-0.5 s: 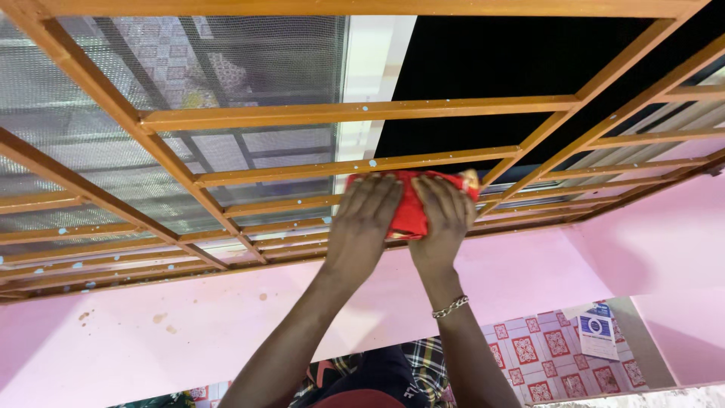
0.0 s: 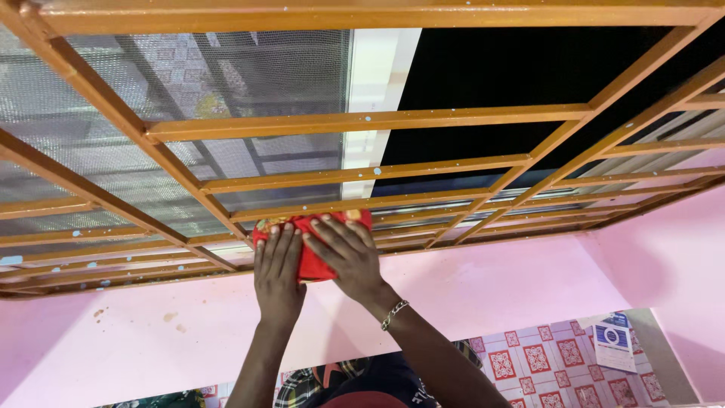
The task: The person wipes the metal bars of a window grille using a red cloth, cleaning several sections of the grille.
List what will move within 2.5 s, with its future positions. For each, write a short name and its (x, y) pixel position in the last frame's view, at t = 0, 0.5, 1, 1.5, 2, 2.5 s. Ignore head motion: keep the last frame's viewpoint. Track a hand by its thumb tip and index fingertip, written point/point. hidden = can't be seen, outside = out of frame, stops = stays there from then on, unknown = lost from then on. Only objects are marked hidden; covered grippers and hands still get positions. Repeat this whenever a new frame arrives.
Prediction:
red cloth: (314, 241) (425, 228) (303, 253) (416, 242) (300, 254) (390, 230)
left hand: (291, 272)/(297, 229) (401, 227)/(411, 201) (290, 268)/(287, 242) (398, 246)/(402, 223) (277, 278)/(288, 242) (362, 241)/(373, 207)
right hand: (328, 249)/(303, 230) (427, 226)/(428, 201) (313, 261)/(298, 241) (416, 246)/(416, 221) (306, 270)/(295, 235) (401, 246)/(390, 207)

